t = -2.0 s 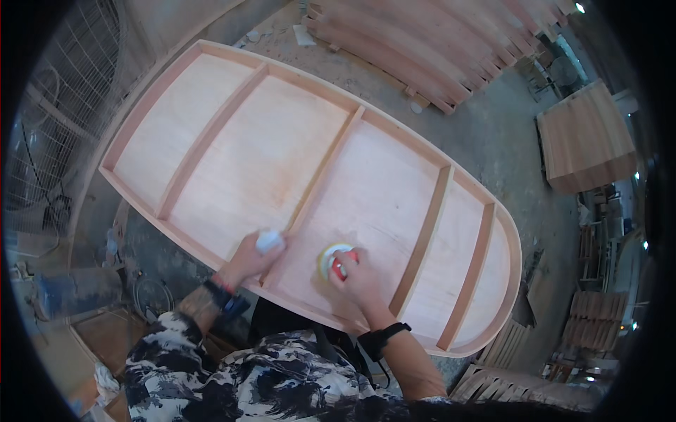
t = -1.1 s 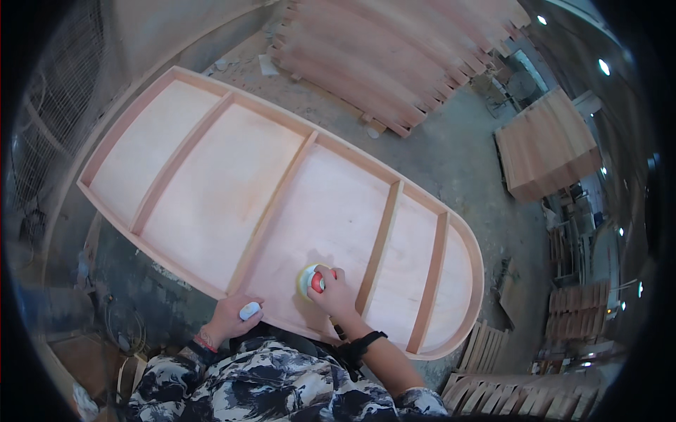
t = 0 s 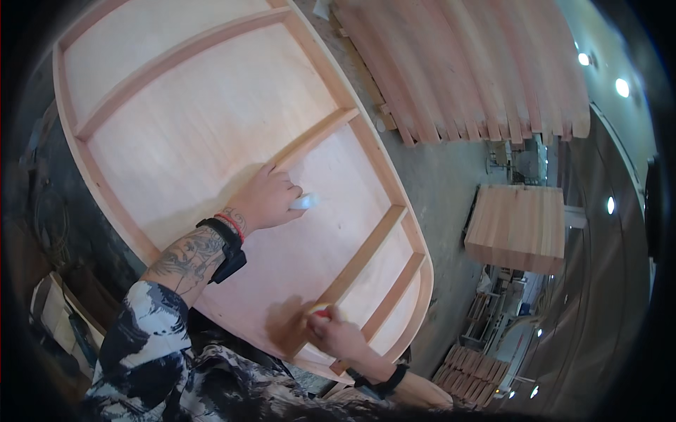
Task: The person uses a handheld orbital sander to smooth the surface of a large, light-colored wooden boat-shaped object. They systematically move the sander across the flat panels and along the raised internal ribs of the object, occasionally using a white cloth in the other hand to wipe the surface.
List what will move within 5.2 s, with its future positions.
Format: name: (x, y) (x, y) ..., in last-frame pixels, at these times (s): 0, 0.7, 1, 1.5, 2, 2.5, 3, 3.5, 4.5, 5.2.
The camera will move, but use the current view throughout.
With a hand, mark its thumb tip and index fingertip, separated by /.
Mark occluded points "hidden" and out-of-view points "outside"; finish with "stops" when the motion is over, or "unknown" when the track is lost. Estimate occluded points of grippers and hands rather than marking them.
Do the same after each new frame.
red and white orbital sander with yellow pad: (322, 318) (387, 233) (347, 297) (310, 338) (368, 270) (384, 243) (319, 349) (384, 267) (320, 347) (391, 233)
small white glue bottle with nozzle: (302, 203) (303, 208) (318, 206) (324, 207) (302, 206) (294, 205) (302, 204) (293, 205) (299, 200) (278, 198)
left hand: (299, 210)/(290, 202) (292, 216)/(291, 199) (306, 213)/(300, 202) (308, 213)/(301, 206) (297, 213)/(292, 202) (292, 212)/(288, 202) (299, 212)/(292, 202) (293, 213)/(288, 202) (300, 208)/(288, 200) (283, 206)/(275, 198)
right hand: (308, 331)/(308, 315) (381, 220)/(383, 218) (334, 294)/(332, 285) (290, 352)/(291, 346) (355, 266)/(357, 262) (382, 239)/(385, 230) (302, 367)/(302, 354) (381, 271)/(384, 259) (302, 360)/(306, 346) (386, 222)/(387, 217)

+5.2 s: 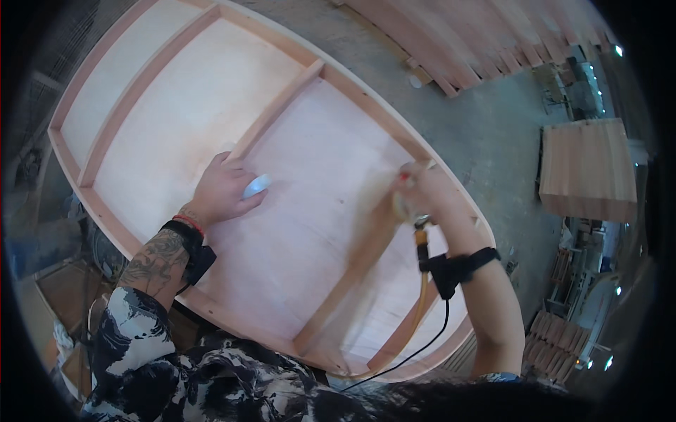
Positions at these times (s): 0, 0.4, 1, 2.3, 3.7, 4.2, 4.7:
red and white orbital sander with yellow pad: (410, 197) (397, 244) (356, 351) (358, 360) stops
small white glue bottle with nozzle: (256, 186) (278, 207) (367, 239) stops
left hand: (261, 194)/(253, 187) (280, 217)/(281, 200) (359, 248)/(355, 239) (367, 247)/(357, 242) stops
right hand: (398, 184)/(403, 178) (389, 260)/(399, 236) (337, 366)/(362, 353) (340, 372)/(366, 361) stops

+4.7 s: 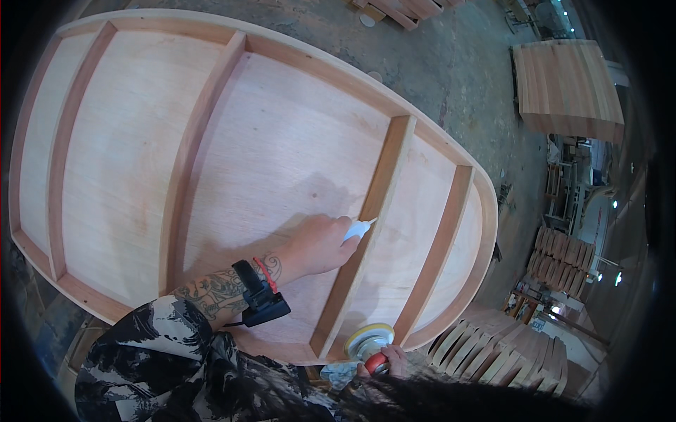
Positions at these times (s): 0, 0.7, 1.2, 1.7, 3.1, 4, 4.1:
red and white orbital sander with yellow pad: (373, 350) (374, 350) (412, 229) (385, 186) (388, 235) (347, 338) (348, 337)
small white glue bottle with nozzle: (357, 229) (356, 231) (300, 181) (304, 173) (288, 174) (305, 270) (303, 281)
left hand: (355, 239)/(341, 235) (354, 240)/(340, 236) (300, 190)/(297, 171) (303, 186)/(297, 175) (292, 183)/(288, 165) (305, 274)/(309, 264) (303, 286)/(307, 275)
right hand: (358, 367)/(381, 351) (359, 367)/(382, 351) (405, 248)/(410, 210) (374, 209)/(365, 188) (388, 262)/(388, 231) (337, 354)/(349, 340) (341, 350)/(355, 335)

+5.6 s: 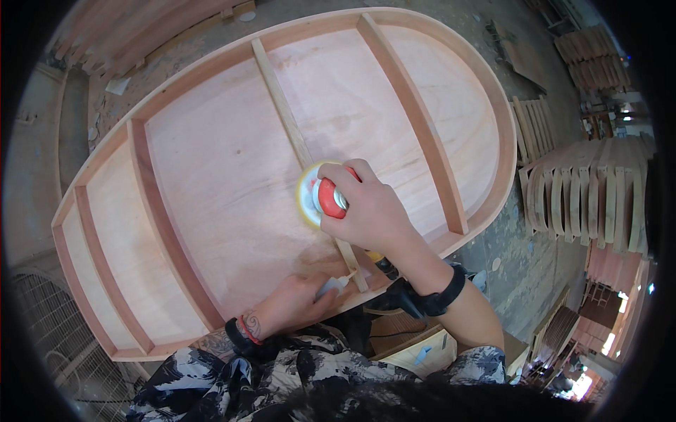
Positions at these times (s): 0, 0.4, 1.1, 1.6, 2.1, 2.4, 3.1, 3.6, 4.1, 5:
red and white orbital sander with yellow pad: (325, 197) (357, 263) (318, 202) (360, 271) (312, 165) (297, 164) (329, 168) (343, 227) (367, 245) (354, 228)
small white glue bottle with nozzle: (332, 287) (273, 273) (255, 249) (270, 247) (298, 271) (316, 260) (317, 257) (261, 228) (256, 221) (254, 219)
left hand: (334, 295)/(326, 286) (277, 273)/(278, 266) (257, 245)/(259, 238) (273, 249)/(273, 242) (302, 273)/(301, 261) (321, 264)/(314, 256) (320, 261)/(318, 253) (263, 224)/(265, 220) (255, 219)/(257, 214) (253, 216)/(257, 212)
right hand: (330, 220)/(327, 177) (353, 290)/(344, 255) (320, 227)/(307, 192) (355, 297)/(349, 270) (313, 179)/(311, 141) (298, 178)/(293, 141) (331, 184)/(330, 142) (343, 251)/(337, 212) (371, 252)/(373, 222) (360, 237)/(362, 204)

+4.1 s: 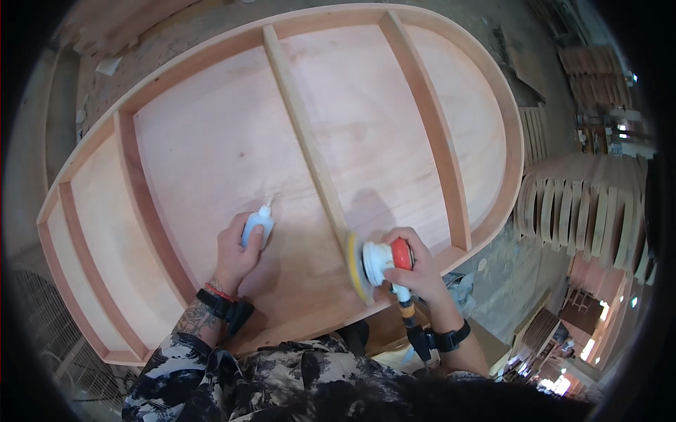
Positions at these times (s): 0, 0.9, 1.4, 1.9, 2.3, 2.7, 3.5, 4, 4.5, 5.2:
red and white orbital sander with yellow pad: (378, 262) (367, 244) (372, 240) (384, 264) (323, 87) (302, 50) (382, 270) (314, 98) (316, 60) (375, 205)
small white glue bottle with nozzle: (258, 227) (256, 225) (252, 223) (260, 162) (273, 182) (279, 182) (271, 155) (270, 143) stops
left hand: (257, 225)/(259, 219) (255, 223)/(259, 217) (250, 219)/(256, 214) (262, 172)/(257, 155) (281, 180)/(271, 169) (286, 178)/(275, 173) (279, 155)/(272, 138) (280, 143)/(269, 125) stops
right hand: (382, 268)/(385, 238) (372, 253)/(376, 220) (379, 247)/(377, 216) (388, 264)/(383, 241) (326, 79)/(321, 75) (305, 41)/(311, 37) (382, 279)/(391, 250) (318, 92)/(334, 75) (320, 52)/(320, 48) (384, 196)/(374, 180)

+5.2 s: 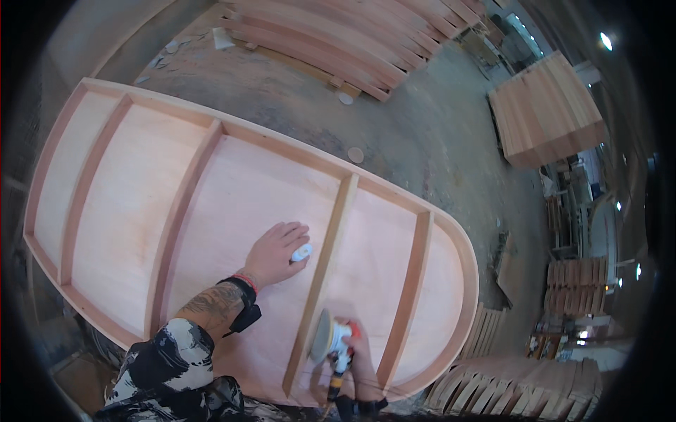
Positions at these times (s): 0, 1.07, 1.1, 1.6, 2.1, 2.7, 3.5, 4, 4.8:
red and white orbital sander with yellow pad: (334, 338) (348, 300) (342, 306) (321, 387) (330, 310) (303, 383) (349, 233) (348, 252) (371, 203)
small white glue bottle with nozzle: (301, 252) (309, 248) (303, 248) (299, 243) (292, 240) (284, 238) (288, 254) (291, 255) (309, 257)
left hand: (307, 258)/(308, 241) (309, 253)/(309, 233) (306, 253)/(307, 232) (305, 250)/(307, 232) (300, 247)/(304, 232) (293, 244)/(296, 222) (297, 259)/(305, 239) (299, 261)/(304, 238) (309, 261)/(311, 241)
right hand: (345, 336)/(343, 322) (350, 304)/(361, 290) (347, 312)/(356, 297) (327, 386)/(326, 372) (337, 312)/(343, 302) (305, 390)/(315, 371) (362, 230)/(357, 226) (357, 250)/(355, 245) (373, 200)/(383, 196)

